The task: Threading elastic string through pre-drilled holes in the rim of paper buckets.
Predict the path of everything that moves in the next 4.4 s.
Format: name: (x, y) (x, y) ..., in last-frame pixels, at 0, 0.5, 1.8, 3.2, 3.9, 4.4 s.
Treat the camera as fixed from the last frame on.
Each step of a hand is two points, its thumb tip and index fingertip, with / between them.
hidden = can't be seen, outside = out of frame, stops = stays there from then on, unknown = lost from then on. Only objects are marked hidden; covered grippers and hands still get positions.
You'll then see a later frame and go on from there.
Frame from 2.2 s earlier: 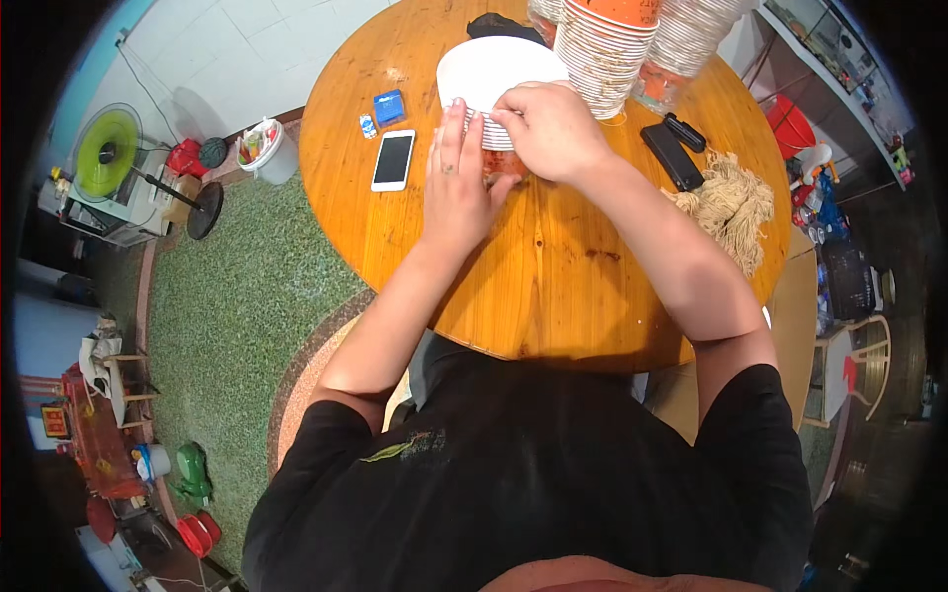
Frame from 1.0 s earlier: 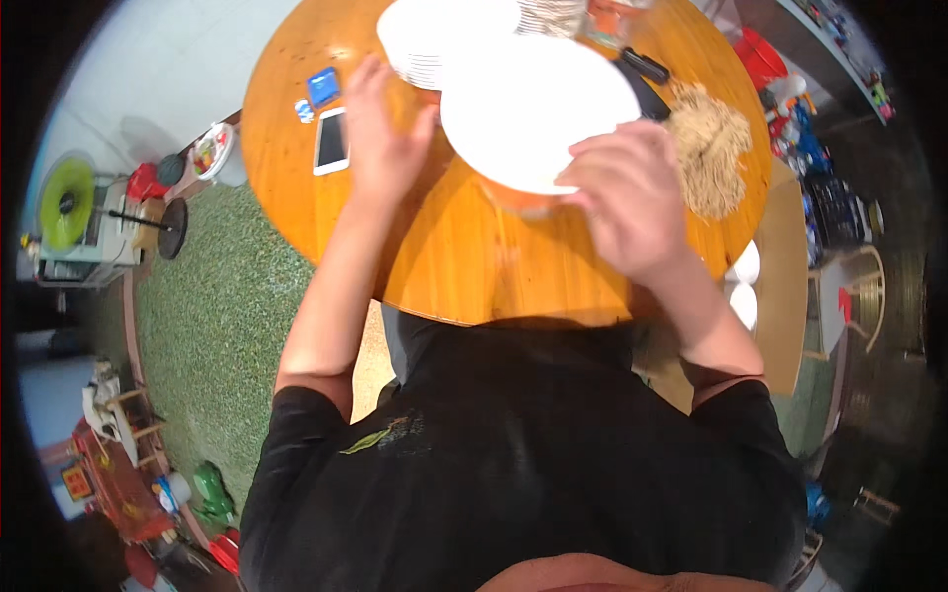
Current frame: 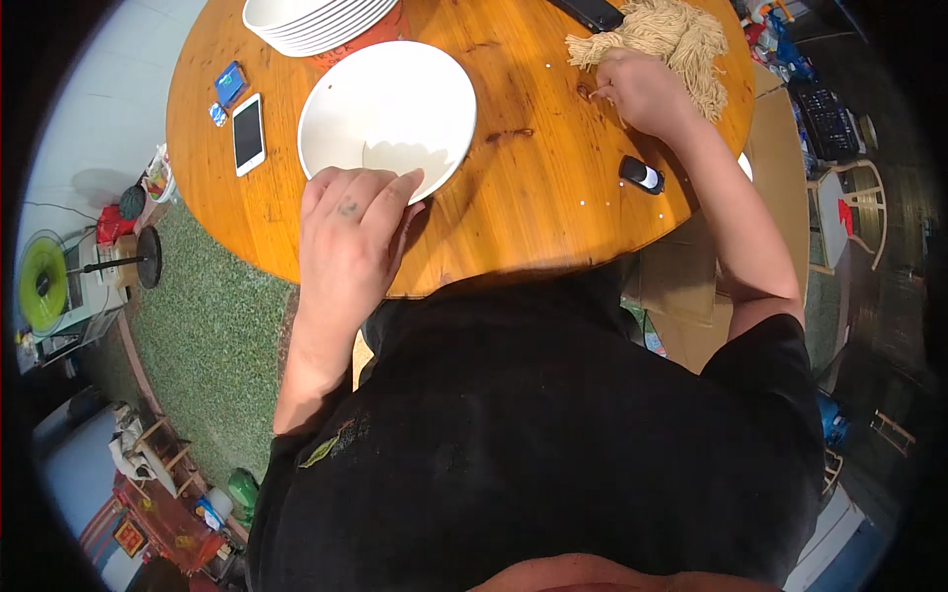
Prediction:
orange paper bucket with white inside: (388, 121) (393, 124) (452, 96) (469, 132) (476, 143) (434, 179)
beige elastic string: (601, 92) (560, 151) (587, 151) (579, 147) (588, 148) (507, 170)
left hand: (414, 209)/(416, 176) (464, 238)/(446, 186) (494, 162)/(494, 126) (491, 173)/(500, 163) (456, 176)/(466, 157) (418, 205)/(423, 177)
right hand: (609, 87)/(614, 84) (550, 155)/(553, 155) (561, 161)/(567, 159) (520, 180)/(535, 171) (518, 204)/(522, 193) (468, 209)/(475, 199)

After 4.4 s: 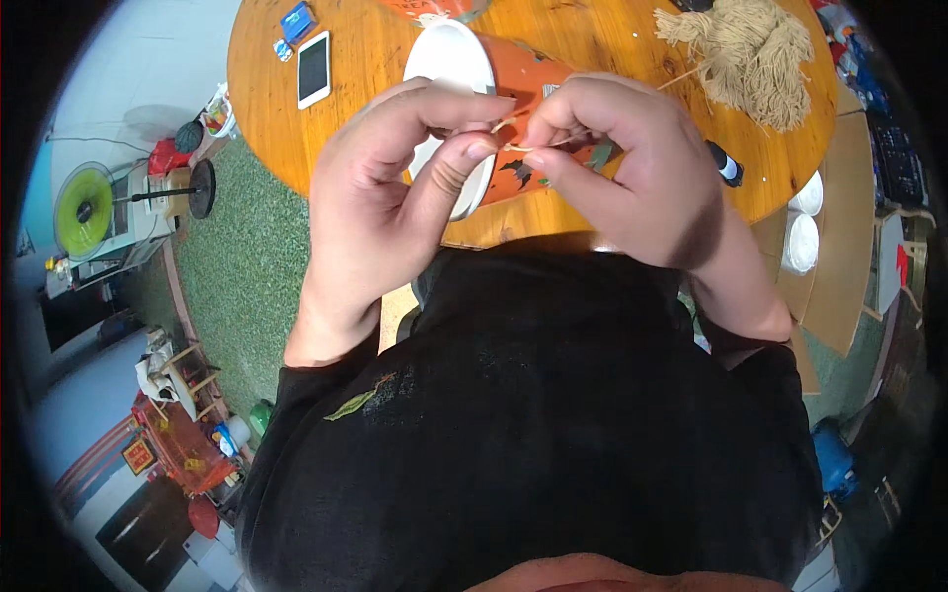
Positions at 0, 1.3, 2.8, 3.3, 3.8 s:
orange paper bucket with white inside: (511, 118) (524, 188) (520, 186) stops
beige elastic string: (592, 118) (453, 141) (473, 123) (475, 123) (482, 122)
left hand: (491, 140)/(500, 111) (457, 159)/(429, 130) (452, 174)/(426, 129) (468, 185)/(463, 165) (463, 178)/(456, 162)
right hand: (545, 155)/(554, 146) (448, 136)/(451, 112) (496, 159)/(494, 160) (491, 164)/(489, 166) (495, 160)/(483, 144)

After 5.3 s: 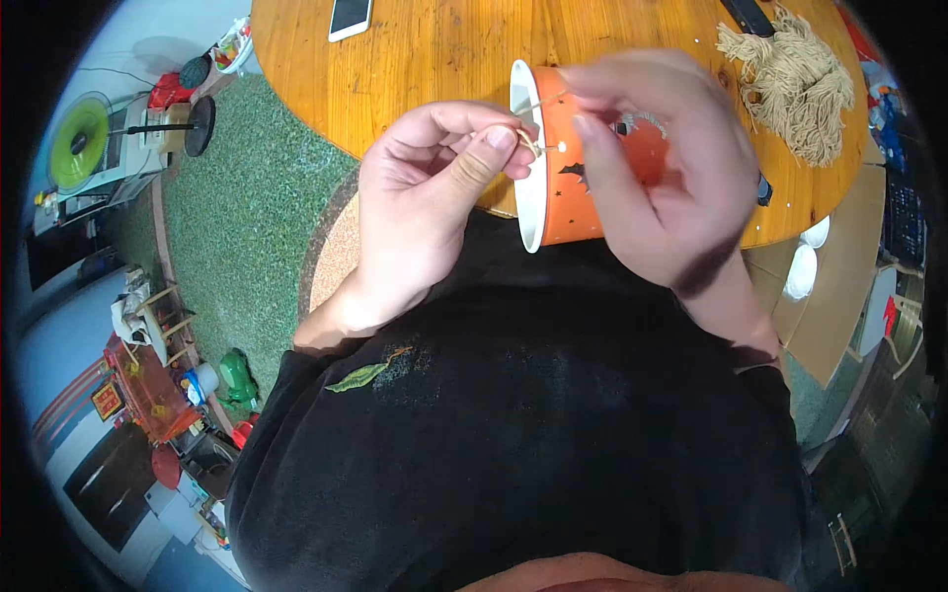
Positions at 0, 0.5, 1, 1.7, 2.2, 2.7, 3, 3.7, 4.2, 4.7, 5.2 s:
orange paper bucket with white inside: (590, 155) (585, 158) (562, 173) (558, 190) (573, 195) (576, 208) (591, 197) (604, 205) (610, 213) (615, 217) (604, 213)
beige elastic string: (551, 101) (581, 89) (550, 84) (570, 126) (635, 82) (727, 111) (732, 111) (754, 133) (766, 147) (774, 236) (769, 245)
left hand: (498, 142)/(508, 125) (522, 159)/(520, 132) (498, 121)/(482, 83) (531, 107)/(516, 75) (591, 104)/(560, 14) (710, 149)/(751, 105) (690, 142)/(697, 56) (670, 170)/(691, 88) (684, 190)/(704, 113) (666, 169)/(674, 128) (664, 163)/(664, 149)
right hand: (575, 121)/(575, 77) (561, 161)/(575, 159) (552, 185)/(541, 177) (614, 184)/(628, 176) (645, 131)/(630, 125) (660, 158)/(644, 144) (697, 148)/(670, 141) (727, 170)/(703, 156) (707, 194)/(701, 177) (686, 181)/(705, 171) (677, 193)/(697, 182)

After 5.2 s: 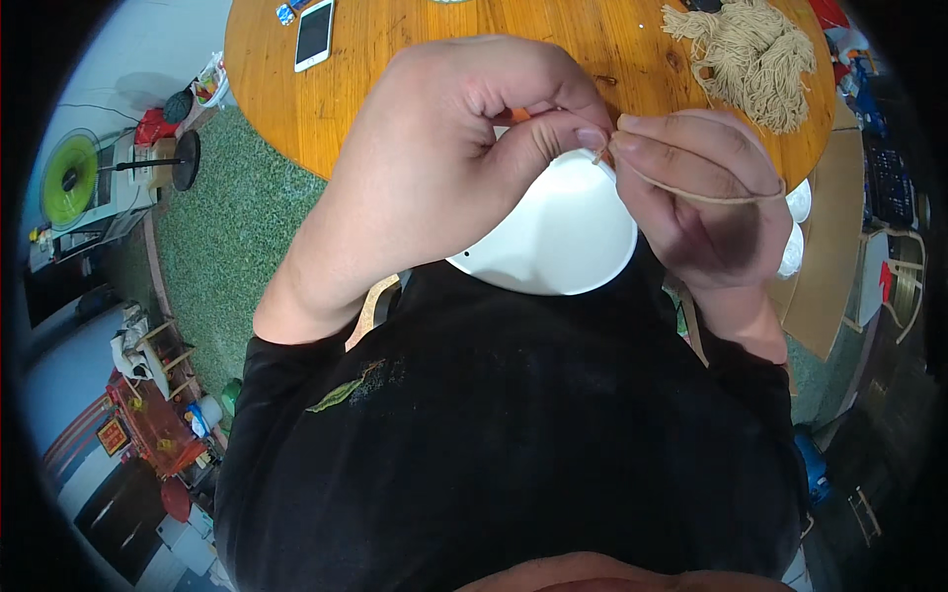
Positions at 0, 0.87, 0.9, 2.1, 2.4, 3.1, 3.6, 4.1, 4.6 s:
orange paper bucket with white inside: (548, 200) (548, 202) (548, 202) (458, 65) stops
beige elastic string: (711, 200) (676, 106) (678, 105) (547, 68) (560, 90) (529, 115) (523, 131) (542, 104) (530, 99)
left hand: (585, 136)/(584, 124) (581, 149)/(613, 109) (574, 146)/(600, 108) (413, 24)/outside (552, 275)/(545, 223) (528, 198)/(528, 182) (517, 197)/(510, 174) (504, 185)/(478, 137) (490, 137)/(491, 108)
right hand: (610, 166)/(616, 147) (598, 143)/(606, 125) (598, 144)/(607, 124) (653, 201)/(665, 178) (560, 197)/(553, 177) (561, 175)/(564, 167) (539, 213)/(525, 191) (545, 172)/(553, 169) (523, 148)/(530, 149)

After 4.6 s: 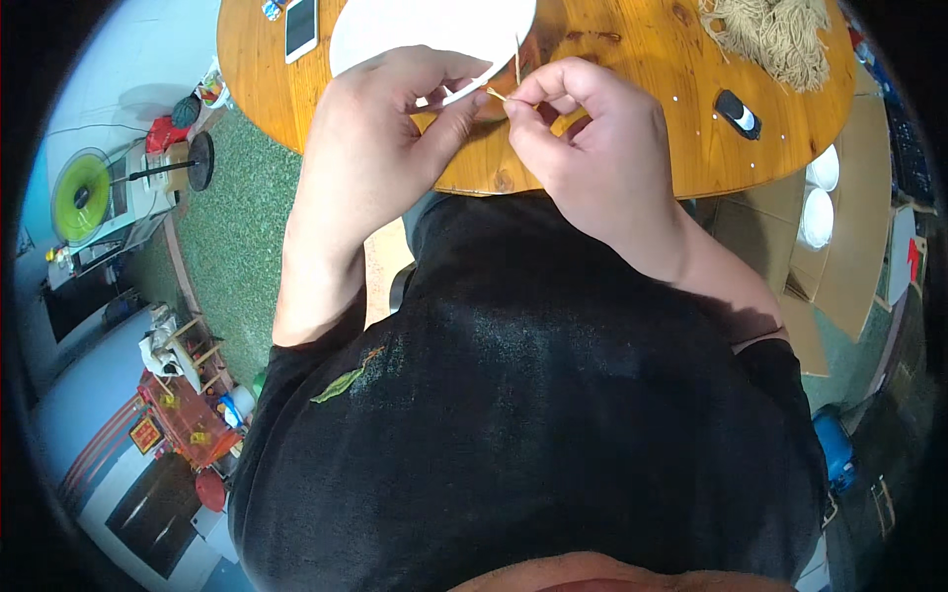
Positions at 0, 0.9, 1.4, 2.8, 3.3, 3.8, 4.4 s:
orange paper bucket with white inside: (436, 37) (447, 42) (444, 49) (449, 45) (466, 61) (476, 58) (478, 60)
beige elastic string: (517, 56) (537, 54) (516, 41) (539, 89) (542, 98) (554, 66) (559, 72)
left hand: (478, 102)/(476, 72) (457, 104)/(480, 77) (494, 88)/(498, 80) (506, 80)/(501, 76) (515, 100)/(513, 90) (537, 110)/(543, 89) (560, 126)/(565, 104)
right hand: (514, 111)/(524, 111) (512, 107)/(520, 101) (521, 108)/(531, 100) (568, 110)/(560, 87) (550, 135)/(558, 92) (560, 118)/(563, 106) (585, 104)/(569, 98)

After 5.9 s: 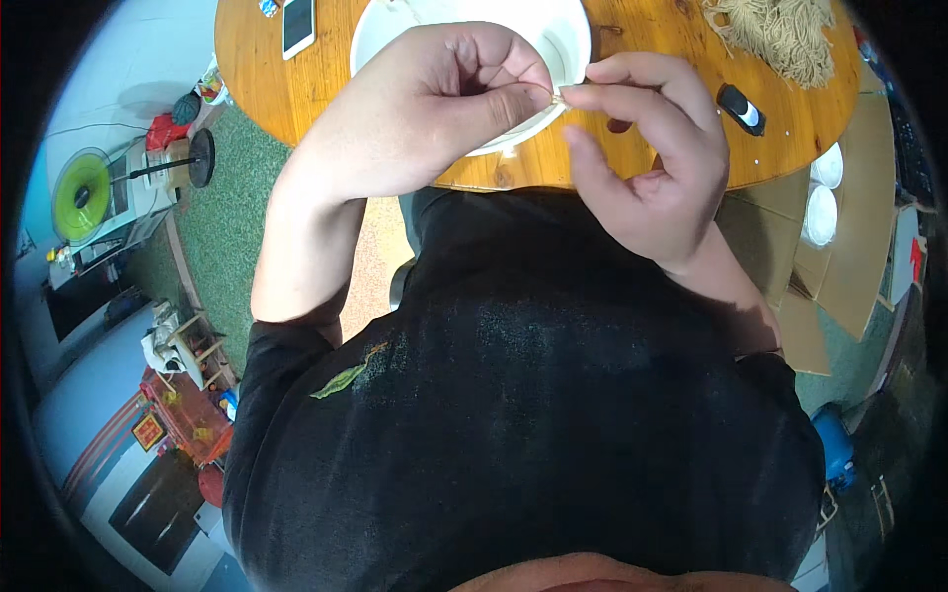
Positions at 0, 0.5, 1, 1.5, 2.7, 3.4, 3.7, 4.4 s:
orange paper bucket with white inside: (471, 62) (477, 63) (476, 59) (488, 61) (504, 65) (519, 79) (534, 77) (557, 57)
beige elastic string: (560, 77) (554, 98) (524, 94) (517, 102) (508, 107) (513, 113) (515, 98) (578, 59)
left hand: (536, 106)/(543, 100) (539, 95)/(536, 91) (521, 66)/(521, 51) (511, 60)/(502, 39) (518, 67)/(498, 33) (541, 79)/(526, 39) (538, 92)/(537, 51) (537, 82)/(510, 19)
right hand: (576, 121)/(580, 101) (588, 116)/(596, 110) (591, 140)/(597, 137) (569, 174)/(577, 173) (555, 175)/(546, 169) (556, 181)/(549, 170) (578, 150)/(570, 145) (567, 112)/(558, 111)

